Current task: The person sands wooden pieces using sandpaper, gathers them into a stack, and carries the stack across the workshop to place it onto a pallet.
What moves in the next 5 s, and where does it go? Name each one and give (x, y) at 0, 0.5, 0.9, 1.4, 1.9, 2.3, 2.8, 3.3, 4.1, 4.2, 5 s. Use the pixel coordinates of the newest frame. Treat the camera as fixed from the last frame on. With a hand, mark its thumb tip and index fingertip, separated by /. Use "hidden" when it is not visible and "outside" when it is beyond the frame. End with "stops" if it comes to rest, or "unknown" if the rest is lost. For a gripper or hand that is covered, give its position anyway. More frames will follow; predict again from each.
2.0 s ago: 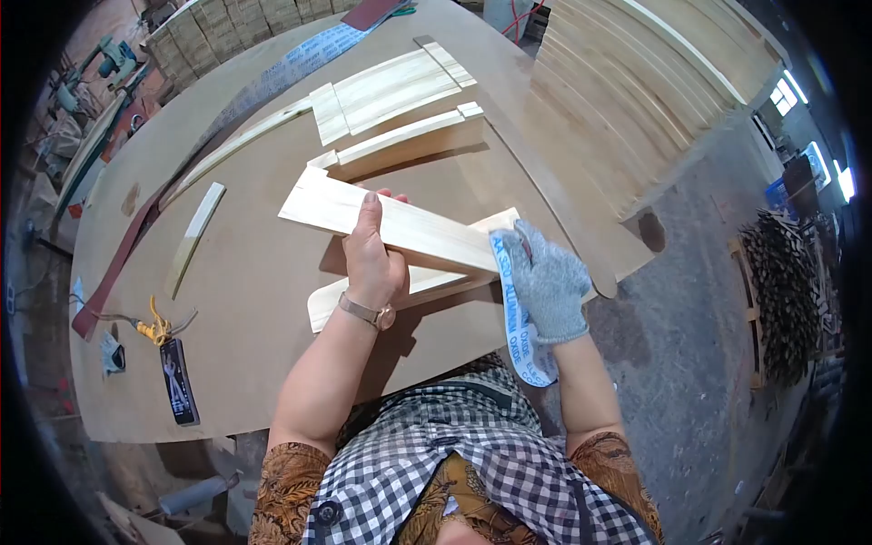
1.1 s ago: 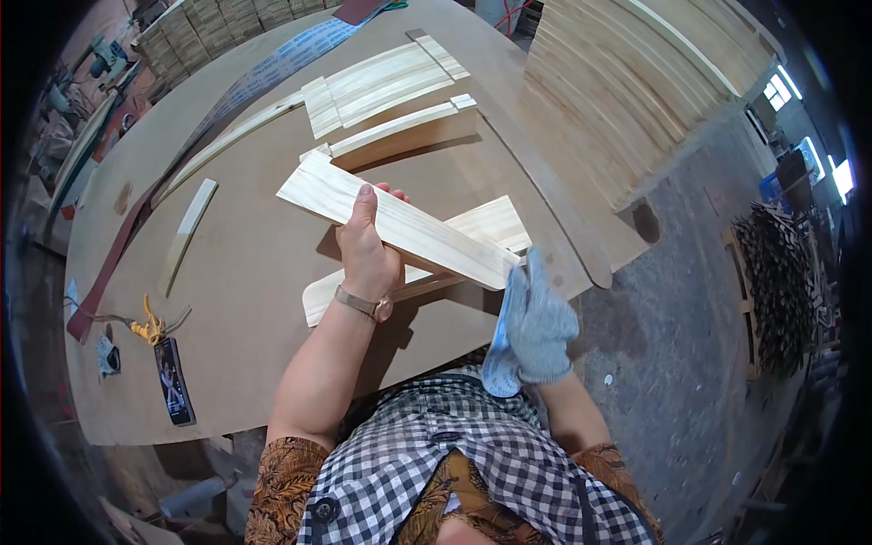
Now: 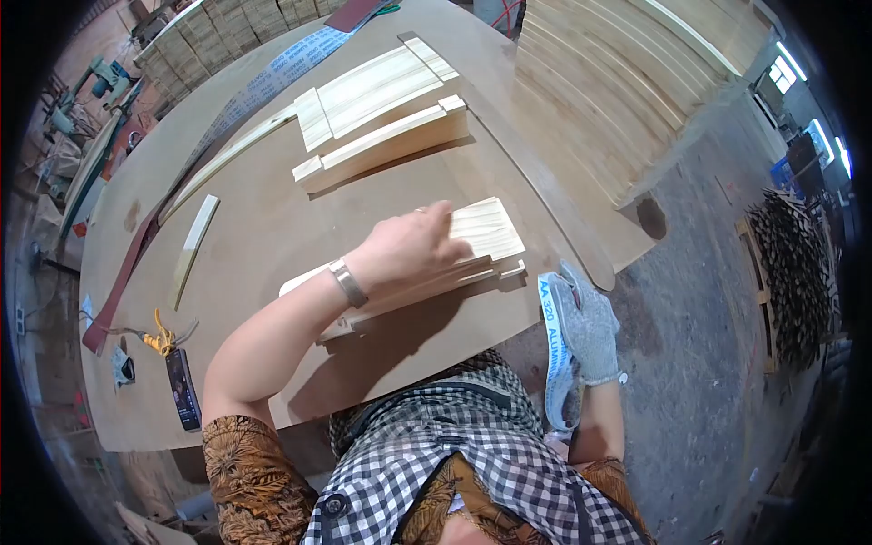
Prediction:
blue-backed sandpaper strip: (556, 347) (558, 373) (558, 356) (558, 358) (562, 357) (549, 328) (541, 319) (572, 340) (537, 258) (550, 308) (570, 334)
notched wooden board: (416, 259) (409, 275) stops
notched wooden board: (386, 146) (386, 146) (386, 146) (381, 138) (403, 173) (414, 247) (405, 249) (418, 249) (408, 255) (405, 255) (390, 261)
left hand: (471, 259)/(443, 215) (458, 289)/(462, 230) (423, 161)/(412, 111) (398, 151)/(403, 136) (434, 199)/(455, 172) (462, 306)/(463, 235) (459, 299)/(457, 232) (454, 293)/(467, 250) (470, 300)/(459, 237) (466, 301)/(456, 241) (464, 259)/(459, 236)
right hand: (555, 290)/(563, 265) (537, 286)/(528, 269) (553, 259)/(528, 266) (552, 260)/(527, 262) (561, 258)/(532, 260) (536, 261)/(539, 238) (525, 286)/(522, 254) (580, 276)/(573, 265) (523, 210)/(513, 178) (527, 246)/(528, 215) (578, 264)/(589, 235)

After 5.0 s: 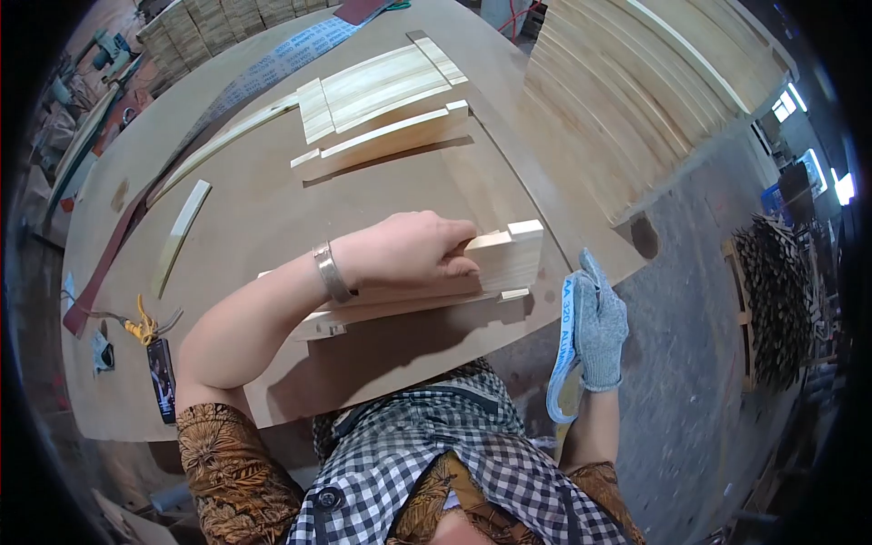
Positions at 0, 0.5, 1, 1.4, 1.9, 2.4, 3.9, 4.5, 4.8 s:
blue-backed sandpaper strip: (564, 347) (517, 286) (519, 287) (541, 263) (578, 354) (566, 339) (550, 343) (531, 308) (507, 305)
notched wooden board: (409, 272) (396, 276) (393, 276) (399, 271) (418, 226) (421, 219) (403, 279) (403, 266) (400, 269)
left hand: (468, 270)/(463, 246) (473, 268)/(456, 239) (474, 263)/(449, 248) (474, 266)/(458, 233) (471, 192)/(450, 183) (364, 194)/(368, 197) (376, 346)/(365, 319) (433, 292)/(437, 246) (438, 290)/(439, 244)
right hand: (576, 281)/(588, 252) (484, 210)/(519, 182) (484, 221)/(523, 182) (520, 191)/(527, 175) (590, 280)/(598, 254) (562, 273)/(580, 242) (528, 305)/(536, 266) (514, 252)/(545, 214) (493, 260)/(527, 212)

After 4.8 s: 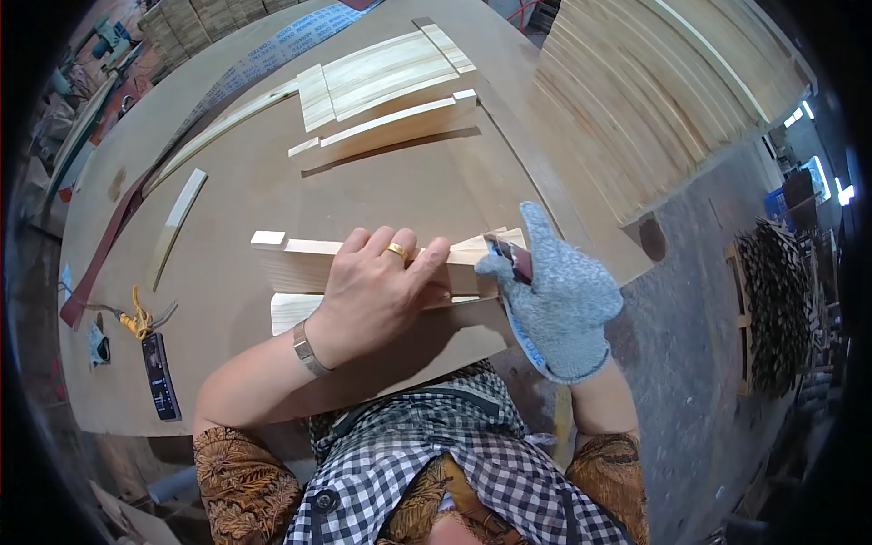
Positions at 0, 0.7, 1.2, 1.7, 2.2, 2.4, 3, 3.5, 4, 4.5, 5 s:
blue-backed sandpaper strip: (515, 311) (532, 342) (522, 321) (576, 326) (559, 307) (554, 296) (573, 367) (558, 373) (528, 352) (521, 322) (545, 365)
notched wooden board: (402, 270) (417, 268) (412, 259) (407, 252) (433, 256) (434, 249) (468, 242) (489, 163) (343, 260) (411, 276) (419, 280)
left hand: (441, 292)/(444, 244) (435, 289)/(442, 249) (440, 284)/(434, 239) (441, 294)/(455, 230) (475, 234)/(444, 276) (466, 267)/(443, 281) (493, 262)/(474, 281) (528, 151)/(538, 180) (353, 314)/(385, 265) (207, 264)/(226, 221) (329, 329)/(309, 271)
right hand: (502, 263)/(539, 213) (550, 260)/(555, 242) (541, 262)/(552, 242) (611, 263)/(592, 243) (580, 228)/(558, 216) (565, 214)/(541, 206) (640, 276)/(605, 254) (600, 273)/(580, 248) (517, 302)/(544, 245) (524, 316)/(526, 274) (535, 321)/(565, 279)

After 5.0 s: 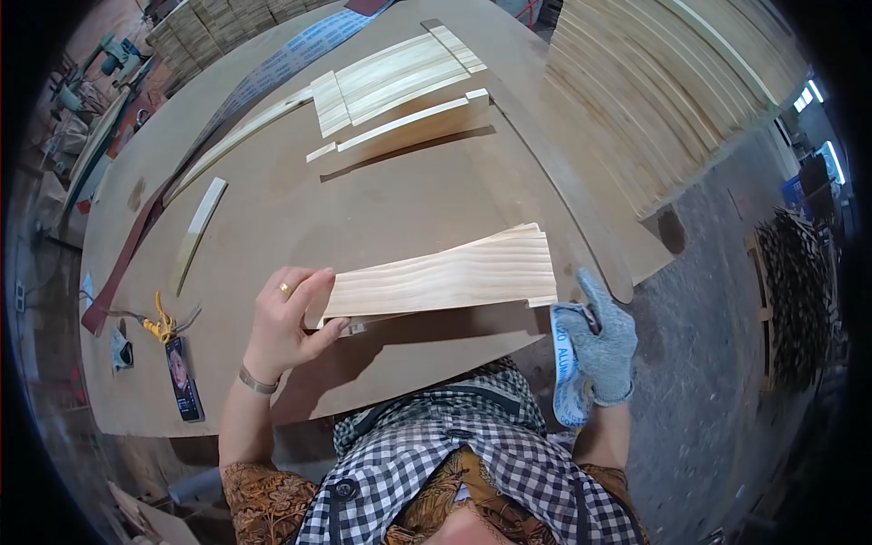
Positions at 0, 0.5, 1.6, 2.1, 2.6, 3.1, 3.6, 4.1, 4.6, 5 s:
blue-backed sandpaper strip: (565, 361) (547, 353) (541, 358) (578, 356) (585, 376) (578, 333) (581, 297) (594, 239) (616, 312) (573, 301)
notched wooden board: (439, 278) (440, 277) (525, 224) stops
notched wooden board: (402, 131) (402, 131) (402, 131) (414, 130) (450, 265) (451, 270) (450, 270) (453, 268) (447, 269) (417, 272)
left hand: (351, 329)/(330, 272) (358, 338)/(332, 275) (328, 256)/(331, 225) (426, 132)/(429, 128) (468, 288)/(472, 273) (486, 311)/(501, 233) (467, 303)/(497, 234) (466, 299)/(497, 234) (463, 289)/(493, 229) (461, 279)/(487, 229)
right hand: (555, 316)/(584, 274) (542, 296)/(553, 270) (515, 322)/(538, 283) (582, 289)/(566, 272) (646, 293)/(609, 292) (581, 258)/(580, 234) (568, 250)/(564, 231) (570, 170)/(573, 158) (587, 237)/(605, 217) (526, 217)/(545, 209)

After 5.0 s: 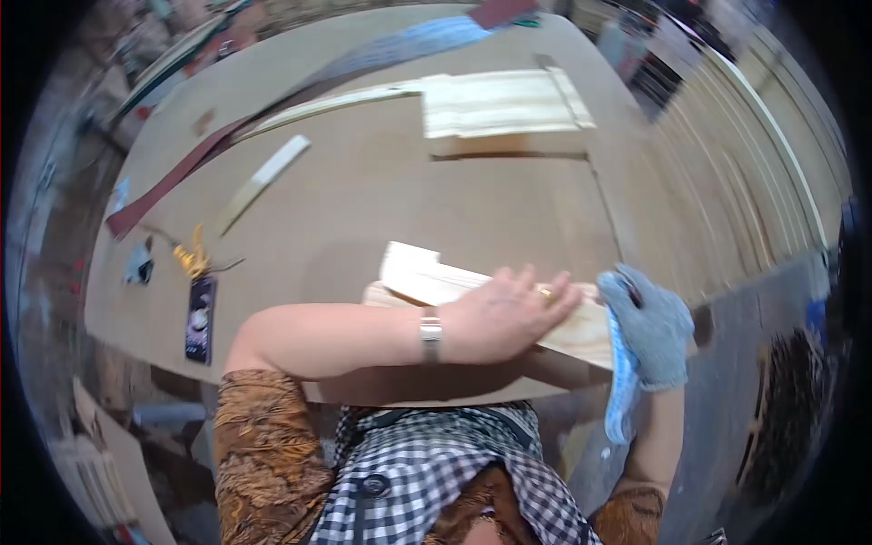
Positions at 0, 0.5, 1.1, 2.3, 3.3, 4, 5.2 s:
blue-backed sandpaper strip: (620, 368) (620, 379) (627, 413) (613, 393) (616, 367) (670, 357) (627, 370)
notched wooden board: (497, 302) (495, 303) (528, 311) (538, 295) (527, 298) (526, 296) (497, 296)
left hand: (533, 320)/(570, 284) (538, 322)/(570, 288) (538, 339)/(582, 290) (568, 333)/(569, 269) (564, 332)/(563, 273) (561, 331)/(563, 274) (560, 332)/(558, 264)
right hand: (607, 285)/(619, 281) (620, 299)/(640, 287) (650, 357)/(656, 343) (633, 334)/(632, 336) (608, 329)/(629, 312) (652, 302)/(677, 304) (626, 278)/(621, 265)

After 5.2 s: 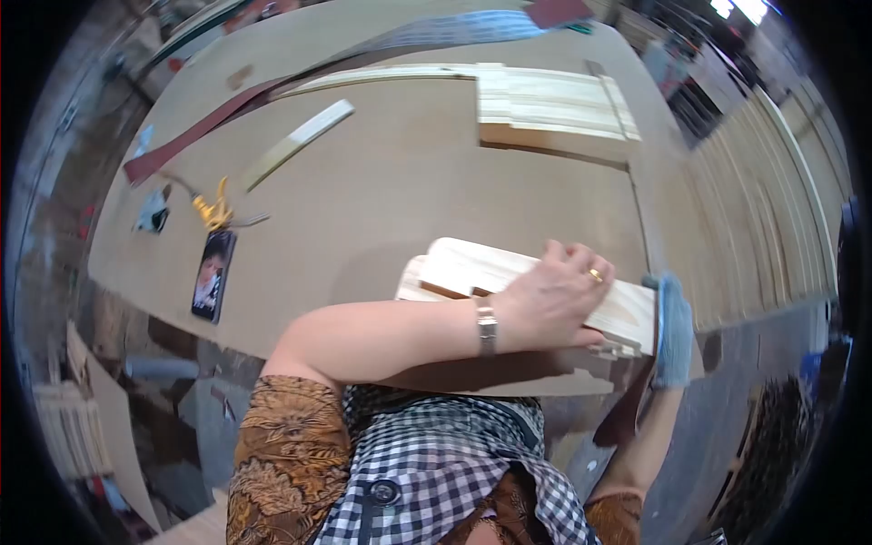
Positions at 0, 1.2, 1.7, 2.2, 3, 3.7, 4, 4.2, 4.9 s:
blue-backed sandpaper strip: (643, 381) (615, 409) (615, 403) (608, 406) (603, 420) (636, 398) (649, 362) (624, 420) (653, 401)
notched wooden board: (538, 289) (516, 298) (557, 306) (639, 298) stops
notched wooden board: hidden (559, 140) (559, 140) (568, 141) (612, 169) (572, 305) (572, 305) (569, 304) (591, 307)
left hand: (593, 334)/(602, 266) (562, 336)/(579, 275) (574, 324)/(581, 267) (562, 151)/(566, 142) (604, 148)/(589, 147) (576, 352)/(609, 289) (577, 348)/(608, 286) (574, 347)/(603, 286) (595, 350)/(647, 282)
right hand: (655, 292)/(650, 279) (663, 353)/(657, 342) (652, 349)/(635, 336) (651, 357)/(636, 343) (654, 357)/(640, 342) (661, 329)/(668, 310) (672, 287)/(668, 276) (655, 357)/(659, 336) (683, 345)/(687, 329)

